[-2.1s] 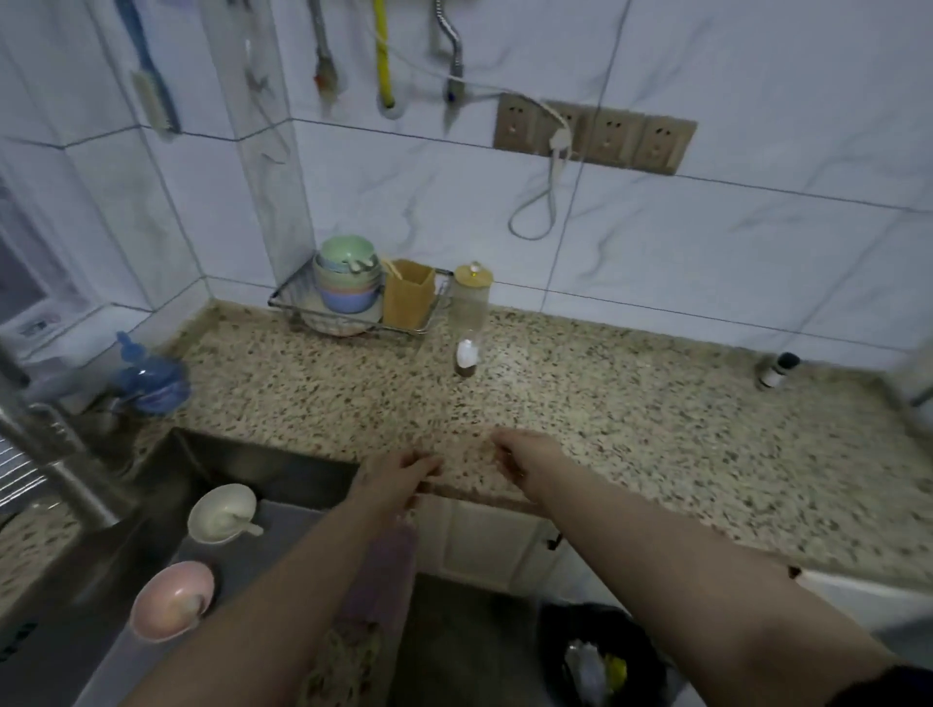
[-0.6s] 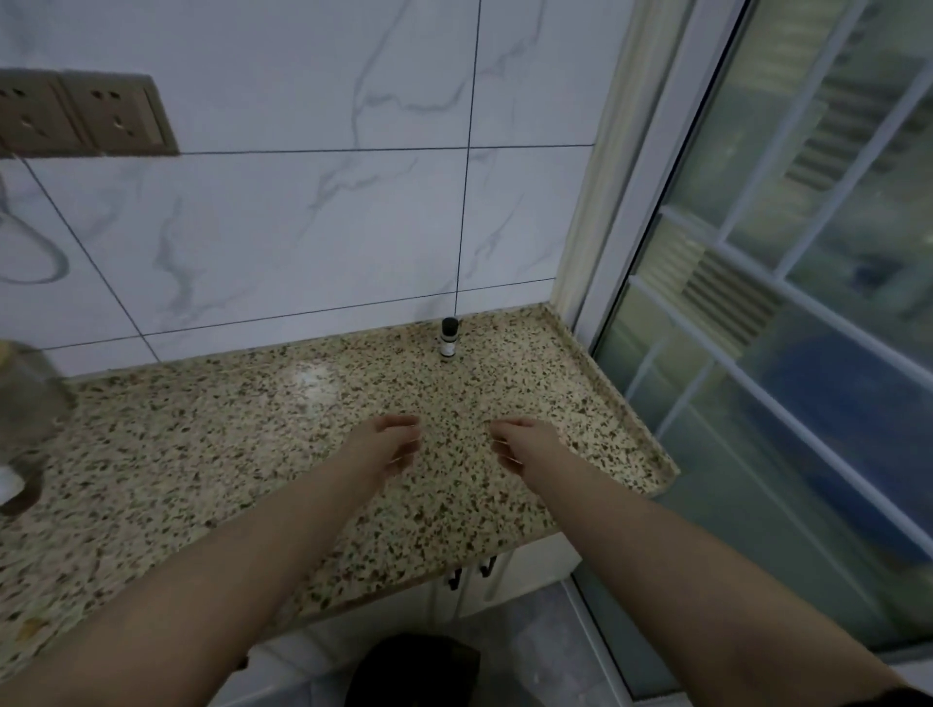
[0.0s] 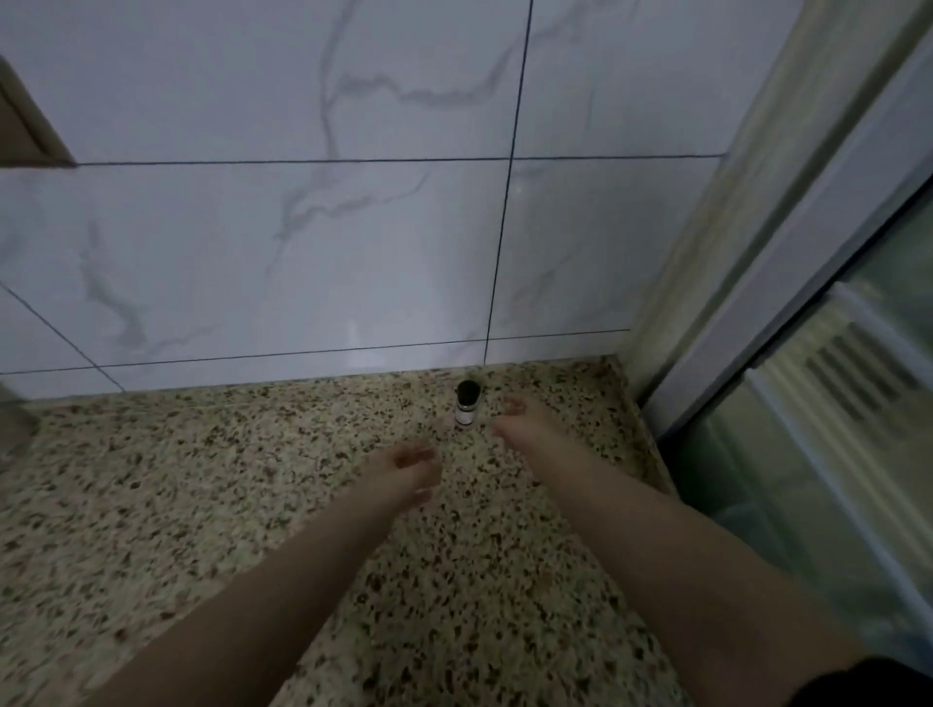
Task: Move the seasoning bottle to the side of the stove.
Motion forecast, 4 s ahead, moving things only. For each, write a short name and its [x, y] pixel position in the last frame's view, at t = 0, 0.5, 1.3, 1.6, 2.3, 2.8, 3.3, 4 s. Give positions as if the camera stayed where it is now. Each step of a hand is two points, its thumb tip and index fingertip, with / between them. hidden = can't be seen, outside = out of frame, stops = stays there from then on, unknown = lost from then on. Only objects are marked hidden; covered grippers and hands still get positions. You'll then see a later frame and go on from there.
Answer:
small black-capped seasoning bottle: [466, 404] [464, 398] outside hidden hidden hidden hidden hidden
left hand: [440, 466]/[435, 447] [443, 450]/[436, 441] outside unknown
right hand: [481, 419]/[505, 400] [452, 408]/[459, 391] outside unknown

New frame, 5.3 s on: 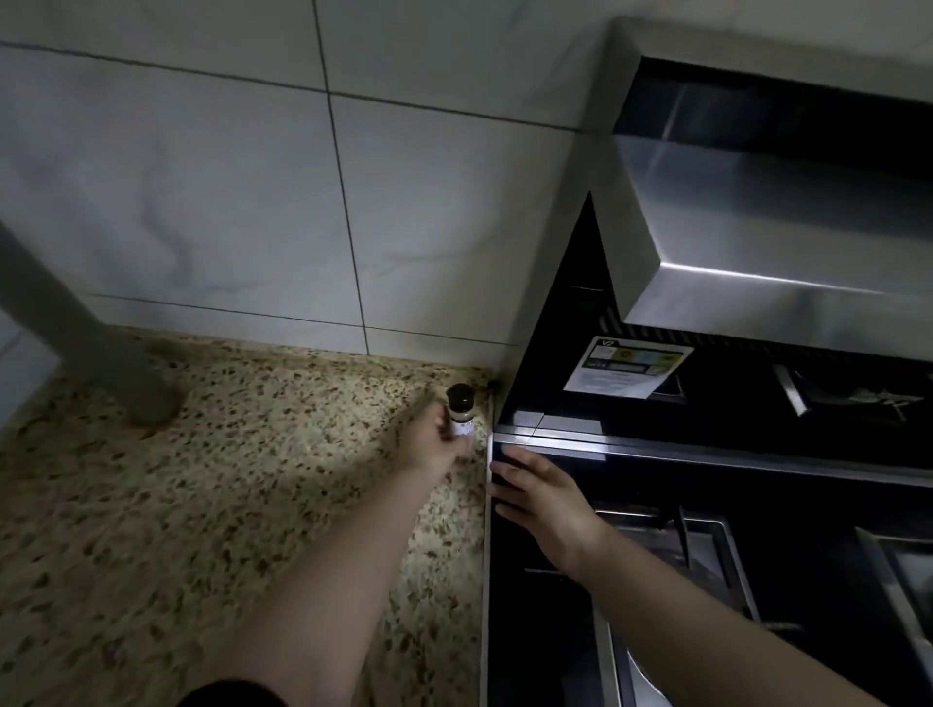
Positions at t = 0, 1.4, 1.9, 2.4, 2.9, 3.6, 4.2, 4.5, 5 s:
small black-capped seasoning bottle: [461, 411] [516, 406] hidden hidden hidden hidden hidden hidden hidden
left hand: [473, 443]/[458, 424] [641, 543]/[647, 552] outside unknown
right hand: [501, 470]/[497, 454] [684, 562]/[696, 558] outside unknown

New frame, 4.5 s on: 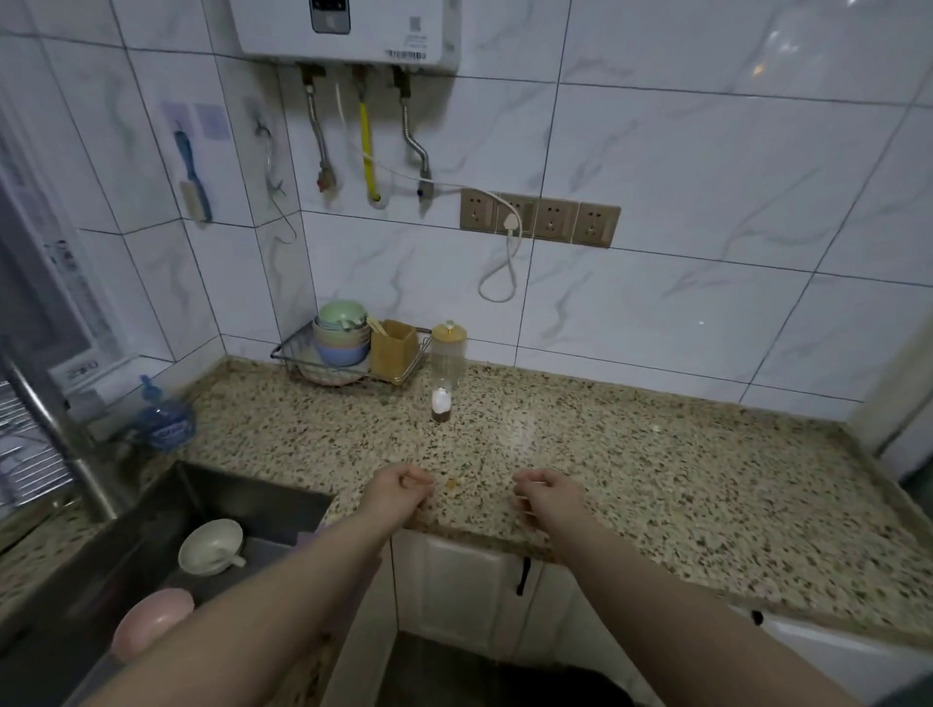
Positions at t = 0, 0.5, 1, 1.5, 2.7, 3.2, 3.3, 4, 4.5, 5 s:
clear-topped white seasoning grinder: [440, 404] [440, 404] [440, 404] [434, 401] outside hidden hidden hidden hidden hidden
left hand: [428, 493]/[433, 490] [411, 429]/[413, 425] [437, 404]/[422, 397] [432, 399]/[436, 389] outside unknown
right hand: [521, 484]/[516, 484] [466, 419]/[468, 410] [439, 405]/[456, 393] [426, 397]/[431, 390] outside unknown

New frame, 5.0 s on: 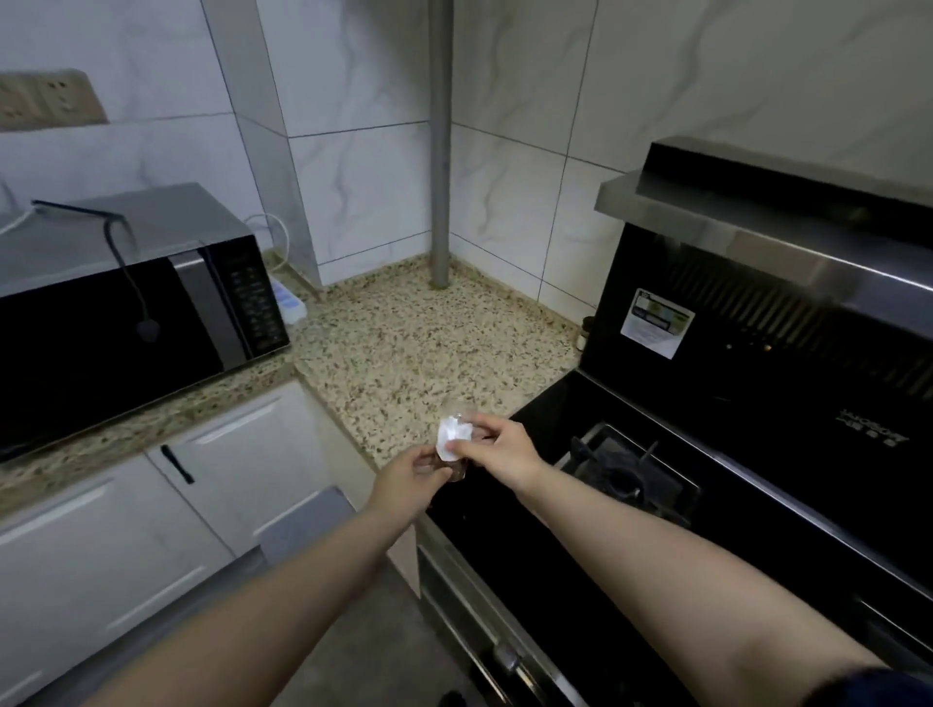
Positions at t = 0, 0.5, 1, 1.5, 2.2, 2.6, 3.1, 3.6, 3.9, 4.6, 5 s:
clear-topped white seasoning grinder: [455, 439] [442, 348] [527, 338] [558, 329] [569, 329] stops
left hand: [449, 469]/[444, 454] [448, 358]/[442, 351] [532, 350]/[525, 340] [560, 338]/[552, 324] [553, 338]/[546, 331] [603, 376]/[592, 372] [811, 698]/[824, 696] outside unknown
right hand: [450, 449]/[458, 425] [454, 349]/[453, 336] [538, 346]/[538, 341] [559, 370]/[560, 360] [561, 368]/[561, 356] [607, 391]/[612, 379] outside outside unknown

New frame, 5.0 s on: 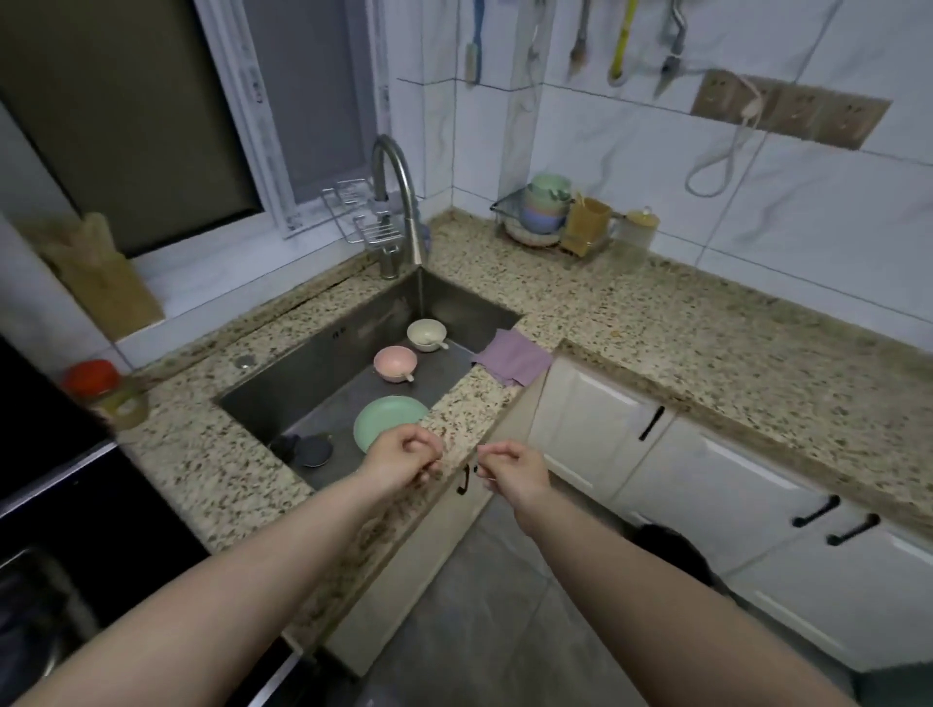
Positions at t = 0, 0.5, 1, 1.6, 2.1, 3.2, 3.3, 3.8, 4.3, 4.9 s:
left hand: [433, 452]/[439, 452] [221, 430]/[223, 416] [122, 421]/[120, 424] [55, 430]/[93, 422] [41, 465]/[61, 463] unknown
right hand: [482, 459]/[478, 455] [293, 408]/[281, 398] [177, 404]/[172, 402] [81, 405]/[78, 366] [60, 390]/[84, 370] unknown

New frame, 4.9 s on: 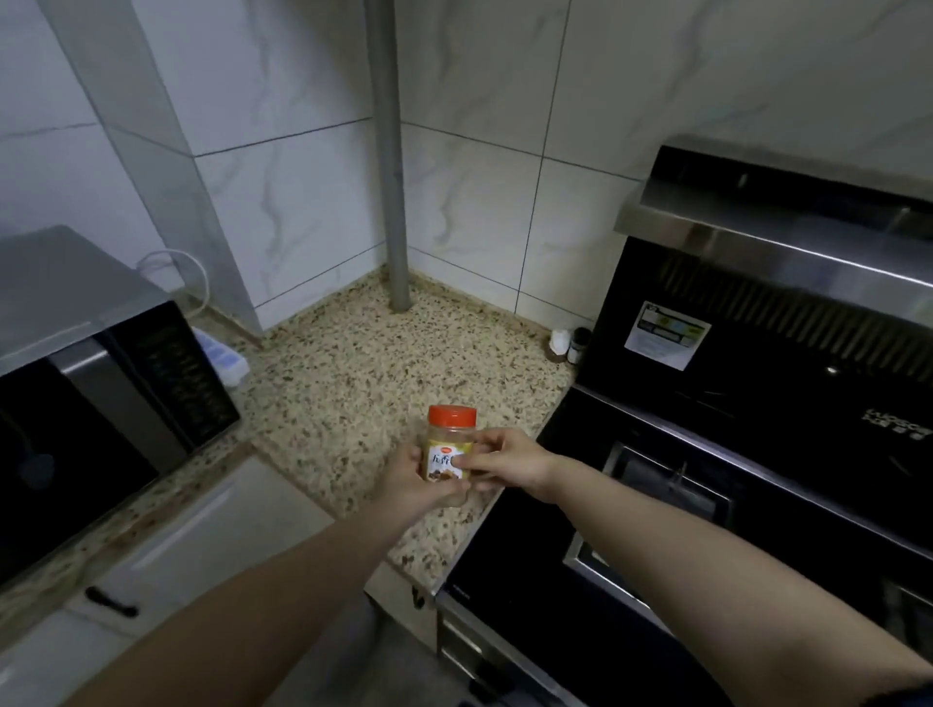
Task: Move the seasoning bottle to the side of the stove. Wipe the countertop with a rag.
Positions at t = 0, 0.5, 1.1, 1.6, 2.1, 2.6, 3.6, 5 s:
red-lidded spice jar with yellow label: [449, 446] [470, 371] [509, 333] [534, 318] [533, 323] [533, 323] hidden hidden
left hand: [464, 490]/[436, 462] [492, 403]/[473, 386] [513, 362]/[506, 341] [540, 346]/[527, 321] [513, 363]/[511, 356] [662, 446]/[655, 449] outside unknown
right hand: [454, 464]/[455, 447] [492, 375]/[491, 372] [541, 346]/[538, 350] [542, 379]/[542, 376] [544, 386]/[547, 383] [673, 491]/[680, 478] unknown

